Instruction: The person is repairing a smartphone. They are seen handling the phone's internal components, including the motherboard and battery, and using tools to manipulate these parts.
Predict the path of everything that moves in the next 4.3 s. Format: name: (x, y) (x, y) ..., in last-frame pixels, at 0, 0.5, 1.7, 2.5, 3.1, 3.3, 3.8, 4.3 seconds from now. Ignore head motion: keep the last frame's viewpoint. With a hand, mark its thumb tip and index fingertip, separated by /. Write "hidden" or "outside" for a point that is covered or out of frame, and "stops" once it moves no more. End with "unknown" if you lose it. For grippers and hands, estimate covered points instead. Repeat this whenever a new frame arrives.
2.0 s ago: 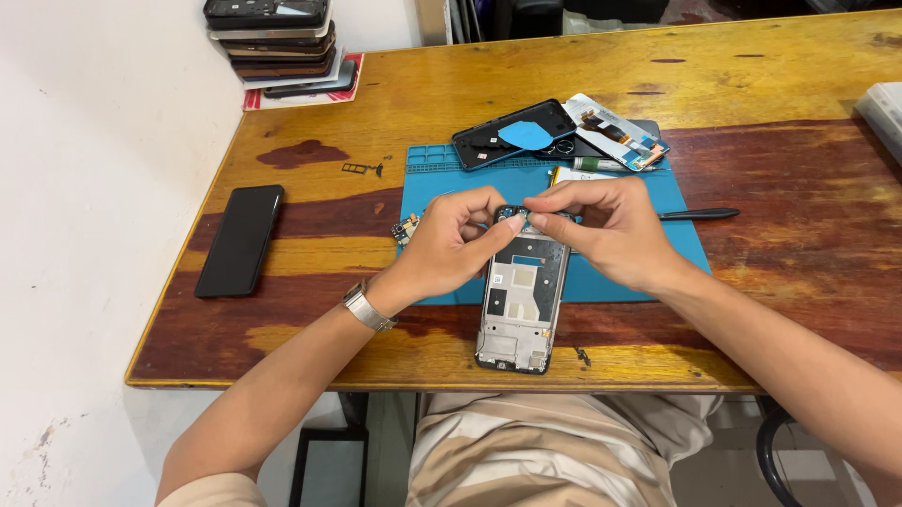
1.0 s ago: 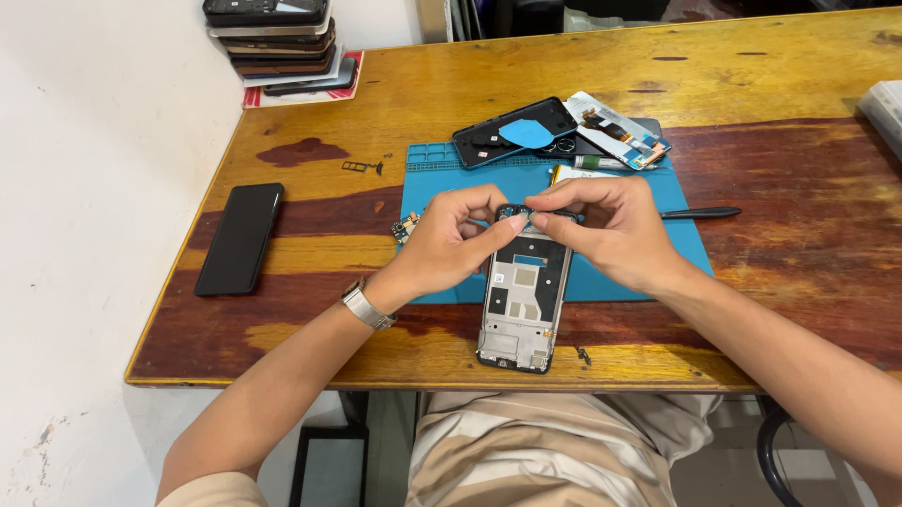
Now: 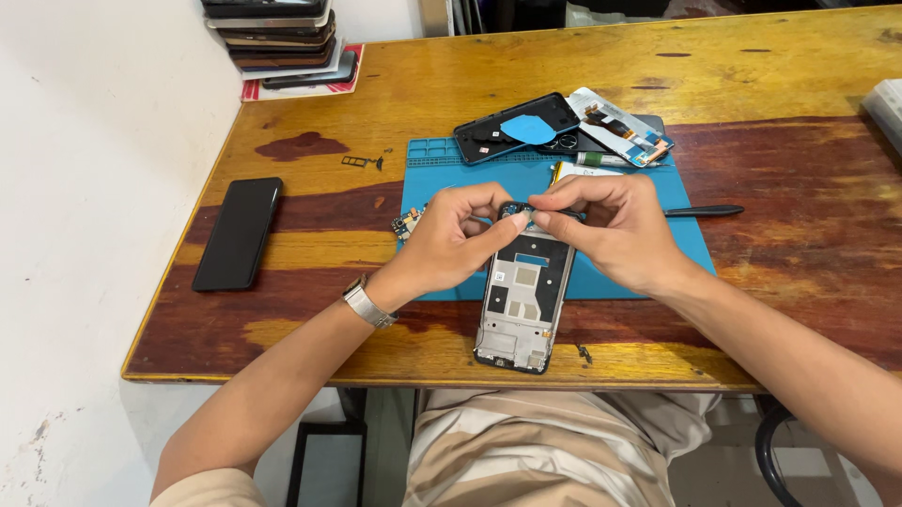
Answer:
opened smartphone chassis with exposed internals: (526, 287) (528, 285) (544, 240) (551, 218) (553, 222) stops
left hand: (522, 223)/(510, 235) (519, 220)/(509, 233) (501, 187)/(492, 204) (512, 248)/(497, 150) (519, 264)/(502, 147) (520, 268)/(501, 148) (520, 288)/(505, 189) (525, 286)/(512, 194)
right hand: (544, 220)/(537, 210) (546, 218)/(535, 206) (544, 205)/(553, 142) (536, 262)/(527, 188) (538, 268)/(516, 212) (537, 270)/(517, 214) (538, 277)/(514, 229) (544, 281)/(515, 227)

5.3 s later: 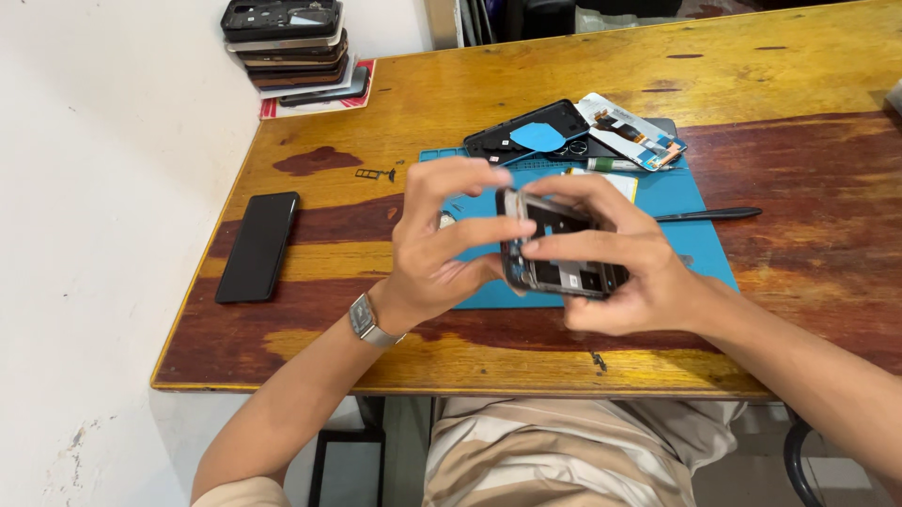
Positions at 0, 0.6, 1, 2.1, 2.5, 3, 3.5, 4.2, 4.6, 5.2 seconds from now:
opened smartphone chassis with exposed internals: (562, 246) (561, 271) (561, 270) (562, 273) (564, 274) stops
left hand: (528, 269)/(525, 220) (514, 275)/(506, 269) (519, 274)/(508, 266) (524, 283)/(511, 264) (526, 294)/(515, 268) (526, 281)/(512, 268) (526, 284)/(512, 271) (522, 277)/(516, 273) (525, 282)/(516, 270) (531, 291)/(515, 265)
right hand: (564, 300)/(530, 253) (570, 316)/(529, 287) (570, 317)/(529, 287) (579, 316)/(530, 281) (586, 317)/(535, 284) (575, 312)/(535, 276) (581, 311)/(536, 287) (585, 308)/(539, 297) (583, 304)/(538, 285) (583, 306)/(538, 284)

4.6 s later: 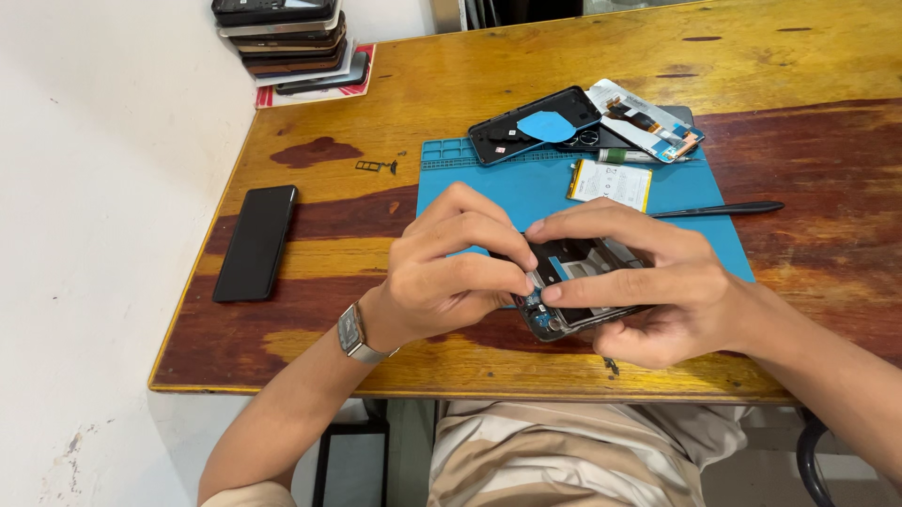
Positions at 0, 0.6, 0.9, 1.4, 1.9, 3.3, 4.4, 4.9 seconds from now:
right hand: (596, 312)/(550, 294) (596, 314)/(549, 293) (599, 315)/(548, 292) (598, 315)/(546, 291) (603, 313)/(549, 281) (599, 314)/(547, 281) (599, 314)/(548, 284) (603, 313)/(551, 273)

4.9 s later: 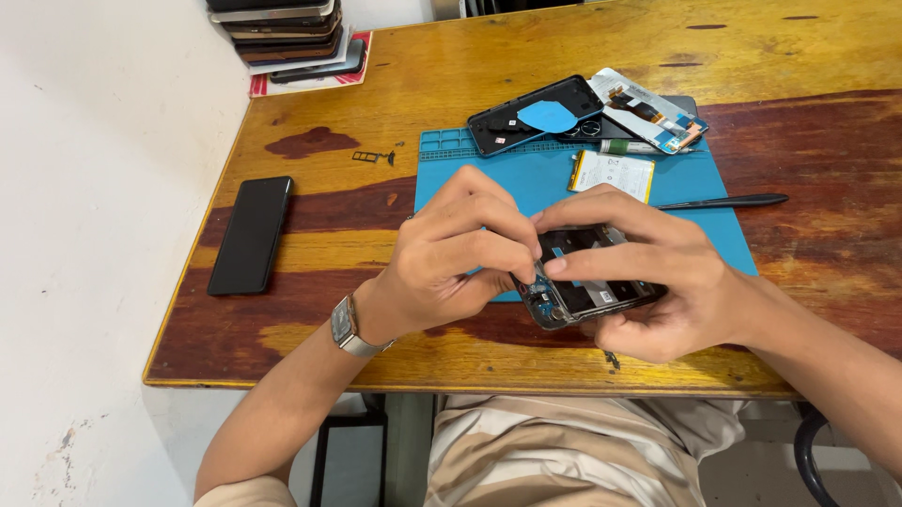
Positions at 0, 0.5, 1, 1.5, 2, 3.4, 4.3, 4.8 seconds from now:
left hand: (537, 279)/(528, 269) (536, 273)/(527, 269) (541, 316)/(526, 253) (550, 327)/(528, 252) (539, 297)/(530, 252) (538, 275)/(518, 254) stops
right hand: (606, 309)/(554, 269) (606, 310)/(551, 284) (598, 297)/(550, 265) (597, 293)/(550, 264) (599, 295)/(553, 265) (600, 302)/(546, 265) stops

